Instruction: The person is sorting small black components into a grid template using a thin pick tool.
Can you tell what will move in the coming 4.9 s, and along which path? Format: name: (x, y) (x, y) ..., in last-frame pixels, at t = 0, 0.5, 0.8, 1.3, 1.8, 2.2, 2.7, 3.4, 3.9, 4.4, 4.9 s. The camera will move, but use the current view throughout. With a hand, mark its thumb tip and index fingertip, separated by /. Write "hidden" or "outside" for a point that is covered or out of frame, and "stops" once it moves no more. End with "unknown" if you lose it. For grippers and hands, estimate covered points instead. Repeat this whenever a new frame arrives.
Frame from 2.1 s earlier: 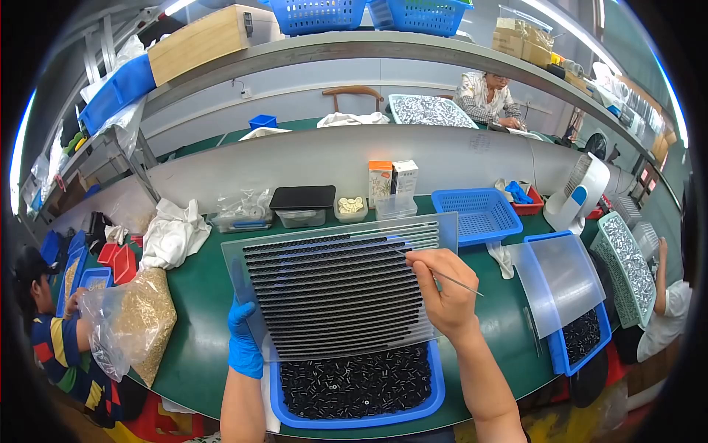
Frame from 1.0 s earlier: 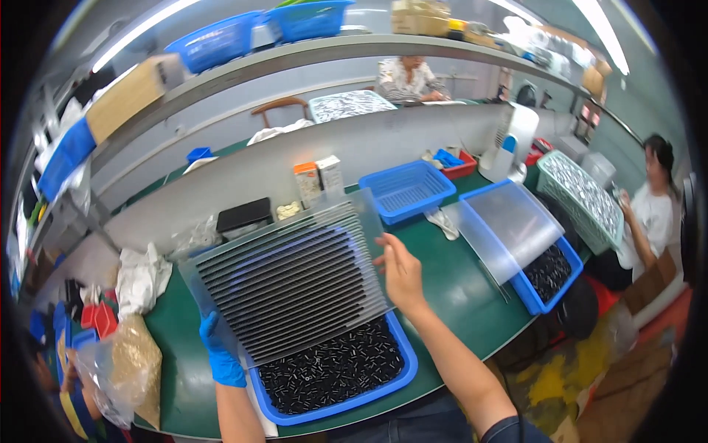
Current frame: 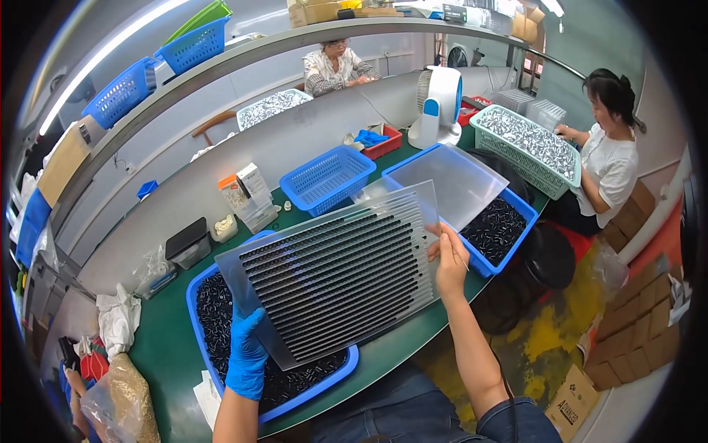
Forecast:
clear slotted grid template with black components: (335, 277) (321, 281) (326, 277) (323, 279) (322, 280) (323, 280) (327, 278) (326, 278) (321, 278) stops
thin metal pick tool: (451, 249) (446, 269) (459, 268) (415, 270) (405, 259) (419, 253) (384, 286) (350, 294) (390, 316) (380, 324) (336, 333)
left hand: (264, 314)/(249, 271) (239, 311)/(227, 270) (238, 303)/(231, 266) (238, 305)/(233, 269) (239, 308)/(234, 270) (237, 306)/(231, 272) (244, 305)/(234, 268) (246, 304)/(233, 264) stops
right hand: (445, 234)/(436, 221) (435, 250)/(428, 233) (456, 254)/(446, 233) (404, 261)/(399, 254) (386, 246)/(385, 242) (399, 242)/(395, 238) (371, 281)/(366, 276) (330, 283)/(325, 278) (372, 310)/(371, 314) (363, 321)/(359, 324) (332, 333)/(322, 329)

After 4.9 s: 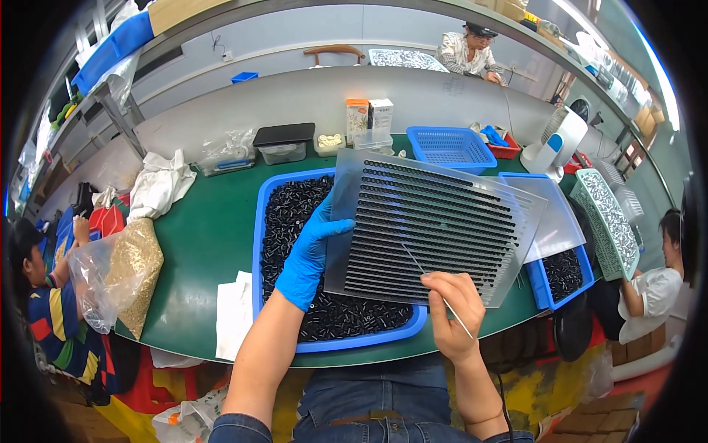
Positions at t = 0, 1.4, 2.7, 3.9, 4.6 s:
thin metal pick tool: (438, 291) (476, 222) (535, 268) (523, 258) (527, 252)
left hand: (355, 226)/(351, 176) (348, 228)/(345, 178) (338, 225)/(336, 182) (336, 211)/(324, 167) (333, 182)/(343, 156)
right hand: (432, 290)/(428, 281) (471, 206)/(464, 205) (538, 259)/(538, 241) (524, 240)/(516, 227) (525, 236)/(518, 224)

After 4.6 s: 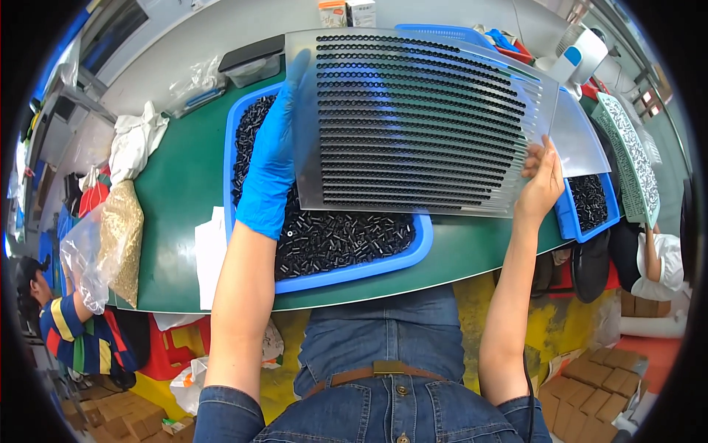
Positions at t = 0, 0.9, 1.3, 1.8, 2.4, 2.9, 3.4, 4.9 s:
clear slotted grid template with black components: (418, 122) (408, 111) (460, 63) (489, 78) (496, 88) (470, 98) (472, 115) (491, 102)
thin metal pick tool: (552, 168) (550, 157) (613, 159) (631, 193) (629, 216) (606, 211) (598, 202) (622, 189)
left hand: (293, 79)/(309, 52) (297, 78)/(293, 43) (266, 5)/outside (255, 30)/(282, 4) (253, 46)/(276, 9) (249, 67)/(280, 34) (279, 57)/(290, 20) (298, 18)/outside
right hand: (550, 149)/(540, 134) (549, 134)/(540, 118) (615, 130)/(603, 103) (642, 166)/(631, 131) (641, 188)/(635, 148) (619, 185)/(616, 150) (605, 179)/(599, 151) (625, 153)/(614, 131)

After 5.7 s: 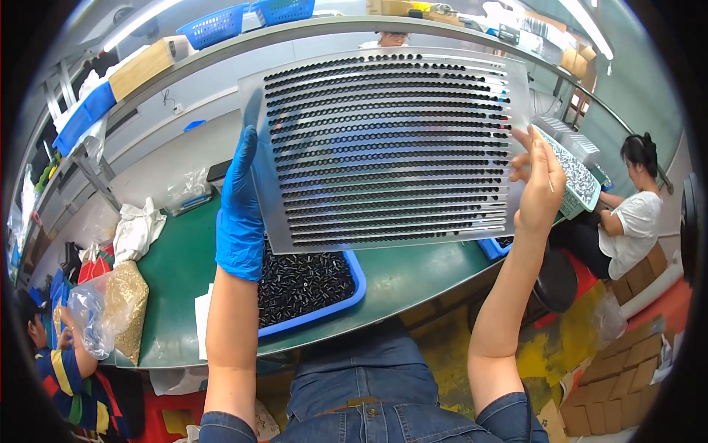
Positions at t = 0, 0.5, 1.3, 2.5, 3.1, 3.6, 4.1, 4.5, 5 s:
clear slotted grid template with black components: (385, 150) (371, 154) (359, 158) (379, 163) (383, 179) (356, 196) (347, 192) (351, 189) (369, 184)
thin metal pick tool: (547, 168) (525, 175) (527, 193) (524, 185) (527, 197) (506, 204) (498, 201) (500, 205) (518, 199)
left hand: (249, 128)/(267, 102) (229, 152)/(254, 128) (223, 170)/(252, 143) (258, 151)/(275, 113) (262, 166)/(274, 132) (233, 203)/(252, 177) (219, 200)/(237, 171) (219, 192)/(238, 160) (245, 170)/(260, 145)
right hand: (537, 141)/(526, 124) (519, 144)/(508, 123) (521, 156)/(507, 131) (516, 161)/(509, 145) (515, 174)/(512, 156) (499, 178)/(497, 154) (491, 176)/(482, 153) (498, 177)/(483, 155) (512, 169)/(497, 153)

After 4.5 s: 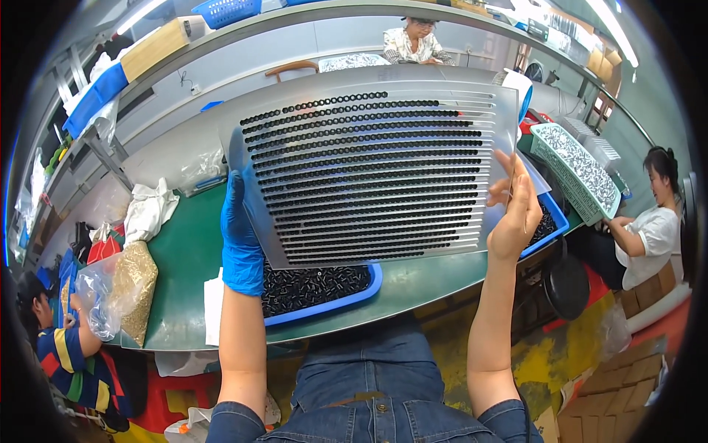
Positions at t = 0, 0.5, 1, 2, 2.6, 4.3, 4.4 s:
clear slotted grid template with black components: (371, 177) (390, 174) (400, 170) (310, 208) (286, 207) (278, 207) (279, 207)
thin metal pick tool: (524, 206) (543, 201) (556, 197) (433, 198) (396, 189) (402, 200) (402, 200)
left hand: (229, 175)/(252, 142) (258, 153)/(276, 127) (276, 147)/(295, 112) (217, 198)/(232, 173) (210, 202)/(220, 181) (206, 203)/(183, 192) (207, 204)/(183, 192)
right hand: (525, 177)/(510, 152) (540, 170)/(524, 151) (551, 168)/(536, 154) (415, 177)/(415, 168) (379, 175)/(384, 168) (390, 185)/(388, 169) (391, 185)/(389, 169)

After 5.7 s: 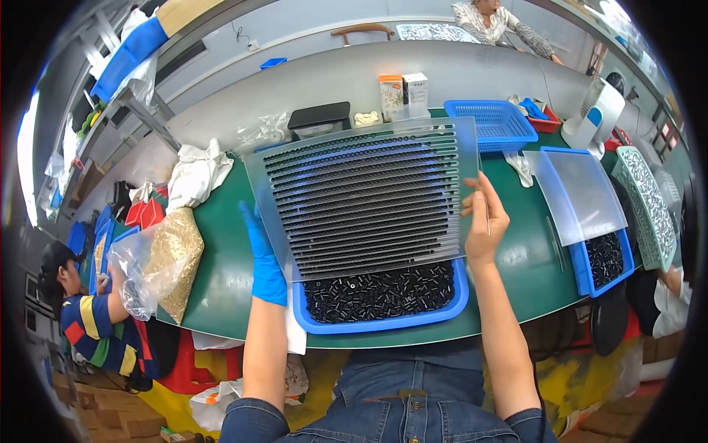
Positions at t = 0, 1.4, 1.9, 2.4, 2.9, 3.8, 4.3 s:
clear slotted grid template with black components: (365, 202) (398, 199) (426, 181) (416, 188) (424, 188) (420, 184) (394, 176)
thin metal pick tool: (487, 213) (517, 224) hidden hidden hidden hidden (380, 181)
left hand: (249, 200)/(273, 180) (280, 181)/(308, 164) (336, 154)/(339, 128) (323, 133)/(352, 126) (263, 139)/(292, 120) (321, 134)/(337, 110) (315, 136)/(333, 113)
right hand: (478, 192)/(478, 170) (510, 205)/(511, 184) (531, 199)/(531, 185) (529, 197)/(521, 192) (530, 197)/(523, 190) (546, 196)/(529, 187) (390, 210)/(390, 207)

